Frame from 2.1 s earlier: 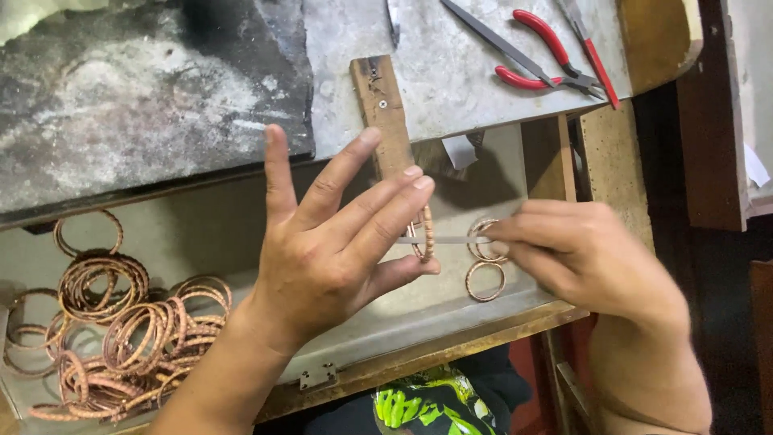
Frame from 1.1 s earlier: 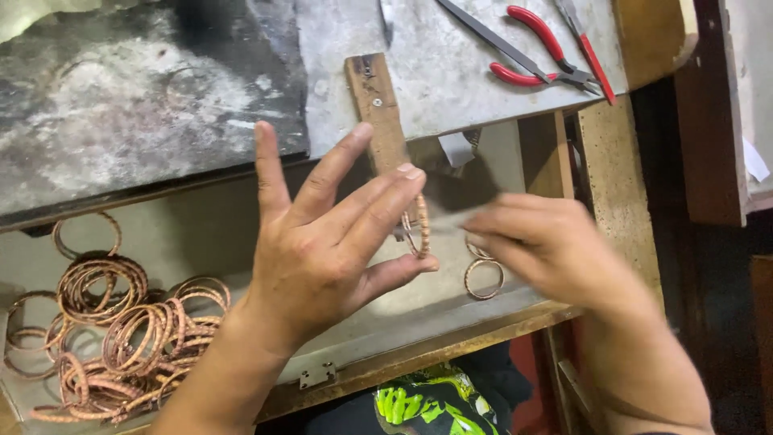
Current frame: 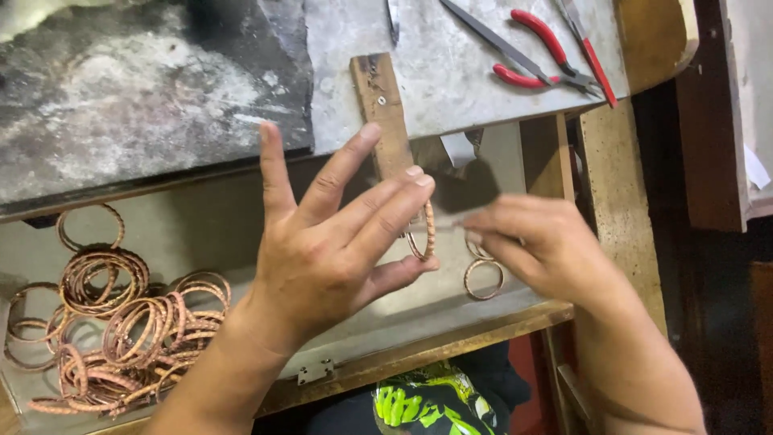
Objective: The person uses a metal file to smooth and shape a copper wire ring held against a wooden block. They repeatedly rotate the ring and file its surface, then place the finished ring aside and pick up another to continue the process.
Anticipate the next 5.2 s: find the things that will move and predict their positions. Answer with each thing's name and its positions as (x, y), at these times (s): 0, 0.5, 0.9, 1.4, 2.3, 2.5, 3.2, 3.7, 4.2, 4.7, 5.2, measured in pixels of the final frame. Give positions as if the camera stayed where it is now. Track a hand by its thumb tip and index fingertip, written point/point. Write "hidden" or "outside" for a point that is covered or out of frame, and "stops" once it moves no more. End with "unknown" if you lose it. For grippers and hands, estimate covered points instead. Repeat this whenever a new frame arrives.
thin metal hand file: (449, 226) (512, 243) (471, 236) (469, 236) (465, 236) (465, 236) (463, 233) (462, 231) (459, 232) (457, 232) (466, 231)
left hand: (449, 263)/(431, 181) (430, 246)/(442, 219) (440, 249)/(446, 234) (441, 242)/(447, 216) (447, 240)/(450, 212) (441, 242)/(447, 206) (442, 263)/(439, 196) (447, 264)/(438, 190) (452, 260)/(436, 179) (450, 262)/(444, 193) (446, 262)/(445, 205)
right hand: (474, 238)/(456, 223) (536, 258)/(520, 248) (508, 251)/(497, 238) (458, 218)/(450, 218) (503, 248)/(490, 234) (451, 213)/(448, 229) (446, 217)/(433, 211) (492, 243)/(475, 226) (447, 202)/(434, 197) (480, 243)/(461, 225) (452, 215)/(440, 210)

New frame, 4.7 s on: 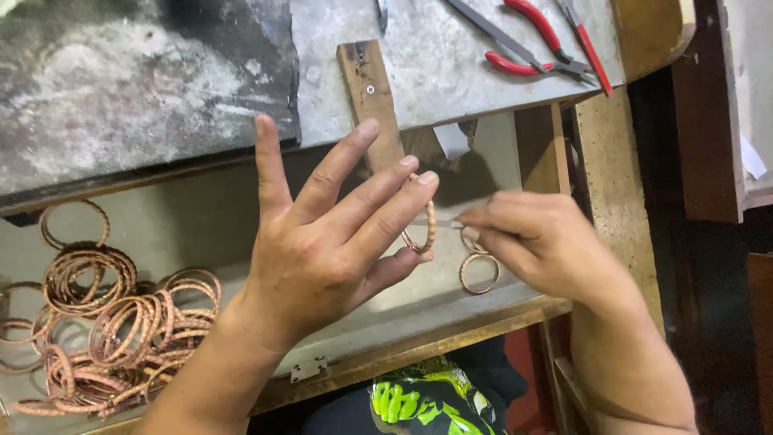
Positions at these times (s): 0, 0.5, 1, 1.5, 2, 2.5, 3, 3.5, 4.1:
thin metal hand file: (449, 224) (458, 222) (467, 221) (455, 210) (441, 202) (440, 203) (441, 204) (442, 205) (443, 214)
left hand: (440, 253)/(433, 182) (436, 253)/(434, 194) (442, 267)/(432, 228) (428, 245)/(433, 203) (430, 248)/(433, 194) (432, 254)/(426, 184) (440, 248)/(423, 170) stops
right hand: (473, 234)/(454, 216) (443, 206)/(431, 201) (511, 234)/(494, 219) (495, 221)/(476, 205) (461, 216)/(442, 199) (460, 220)/(446, 200) (453, 216)/(439, 200) (458, 217)/(442, 202) (460, 223)/(445, 210)

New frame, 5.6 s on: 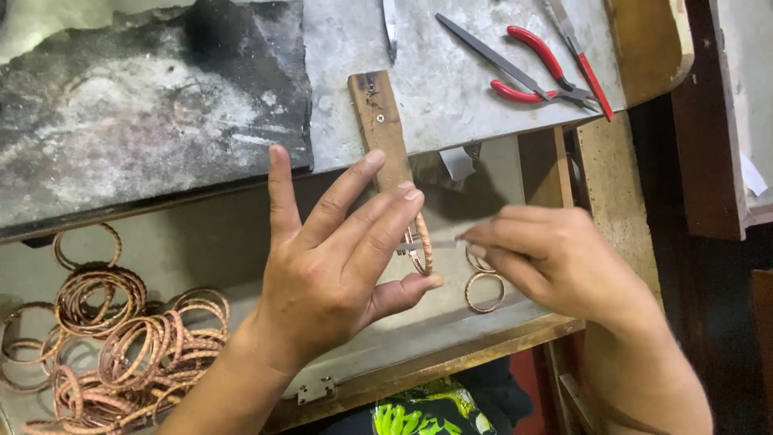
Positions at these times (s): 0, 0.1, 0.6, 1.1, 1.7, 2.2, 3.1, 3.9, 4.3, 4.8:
thin metal hand file: (440, 245) (431, 221) (447, 238) (474, 250) (504, 264) (536, 329) outside (594, 305) (595, 258) (537, 261)
twisted copper ring: (419, 244) (418, 240) (425, 246) (428, 249) (443, 326) outside (456, 431) (451, 398) (469, 376) (454, 370)
left hand: (450, 281)/(417, 199) (449, 280)/(416, 198) (456, 286)/(426, 203) (460, 294)/(426, 208) (457, 368)/(458, 318) outside outside outside outside outside
right hand: (479, 255)/(457, 236) (448, 224)/(436, 210) (462, 261)/(445, 238) (458, 235)/(449, 220) (510, 301)/(493, 284) (486, 415)/(464, 409) outside (519, 398)/(492, 367) (521, 347)/(490, 325) (481, 331)/(457, 325)

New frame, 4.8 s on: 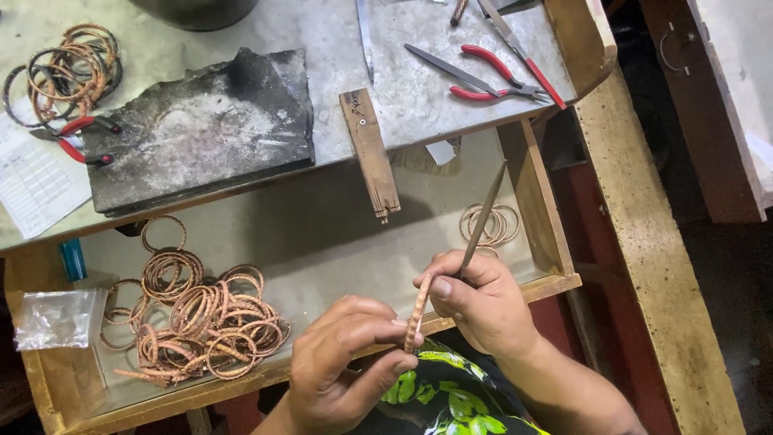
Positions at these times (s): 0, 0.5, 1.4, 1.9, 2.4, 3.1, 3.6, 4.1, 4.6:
thin metal hand file: (481, 224) (503, 243) (501, 275) (498, 266) (582, 218) (535, 232) (475, 236) (418, 241) (390, 262)
twisted copper ring: (418, 314) (411, 308) (408, 299) (414, 292) (468, 206) stops
twisted copper ring: hidden hidden hidden hidden hidden hidden (304, 298) (327, 313) (351, 305)
left hand: (414, 358)/(404, 326) (384, 325)/(382, 312) (399, 305)/(404, 293) (424, 308)/(436, 309) (325, 301)/(318, 281) (255, 333)/(254, 319) (282, 292)/(275, 283) (314, 303)/(314, 301) (337, 296)/(329, 292)
right hand: (438, 282)/(422, 280) (448, 300)/(440, 285) (443, 313)/(436, 297) (444, 312)/(445, 308) (566, 240)/(559, 231) (536, 248)/(527, 227) (483, 253)/(473, 245) (440, 267)/(432, 264) (396, 292)/(383, 286)

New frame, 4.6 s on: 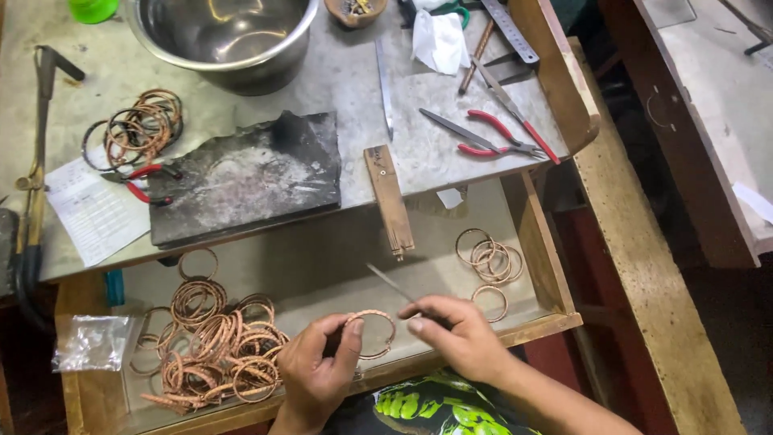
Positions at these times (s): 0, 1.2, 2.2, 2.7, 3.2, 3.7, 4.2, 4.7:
thin metal hand file: (405, 296) (423, 292) (446, 307) (423, 333) (426, 320) (449, 254) (439, 253) (451, 262)
twisted copper ring: (370, 335) (403, 320) (416, 327) (413, 328) (413, 329) (437, 326) (407, 277) (405, 249)
left hand: (358, 326)/(350, 321) (393, 330)/(399, 329) (400, 330)/(408, 327) (407, 333)/(411, 326) (407, 338)/(410, 340) (432, 377)/(398, 289) (429, 305)/(393, 249) (426, 276)/(408, 230)
right hand: (410, 324)/(398, 319) (414, 316)/(408, 316) (430, 324)/(423, 322) (427, 330)/(415, 313) (412, 329)/(410, 321) (429, 302)/(422, 306) (445, 273)/(414, 273) (479, 281)/(473, 263)

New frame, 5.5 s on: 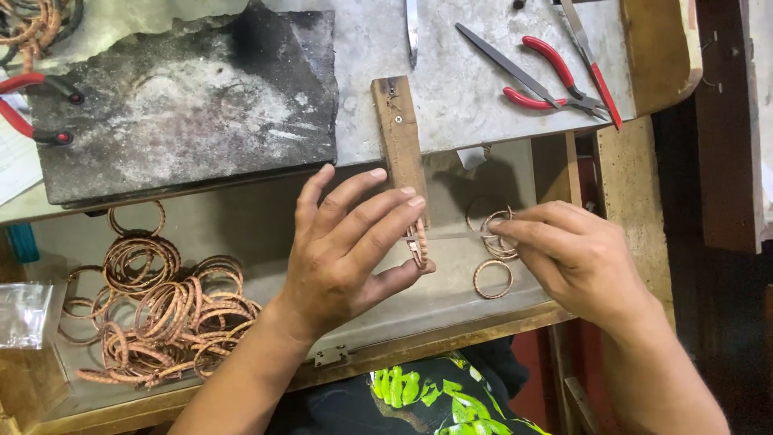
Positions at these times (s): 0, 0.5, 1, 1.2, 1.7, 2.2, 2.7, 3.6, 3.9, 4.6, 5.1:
thin metal hand file: (465, 236) (461, 237) (431, 227) (424, 225) (434, 230) (444, 236) (453, 241) hidden hidden hidden (442, 232)
left hand: (432, 259)/(419, 206) (442, 268)/(419, 199) (446, 266)/(418, 198) (447, 263)/(416, 191) (429, 246)/(429, 197) (437, 260)/(419, 192) (437, 258)/(420, 194) (436, 255)/(423, 199) (433, 257)/(423, 199) (438, 256)/(419, 192) (440, 261)/(428, 211)
right hand: (519, 235)/(495, 227) (515, 247)/(493, 227) (471, 227)/(448, 218) (461, 221)/(441, 221) (454, 219)/(435, 217) (447, 224)/(431, 218) (509, 250)/(483, 234) (436, 227)/(435, 233) (448, 227)/(432, 223) (436, 220)/(431, 218) (464, 240)/(446, 233)

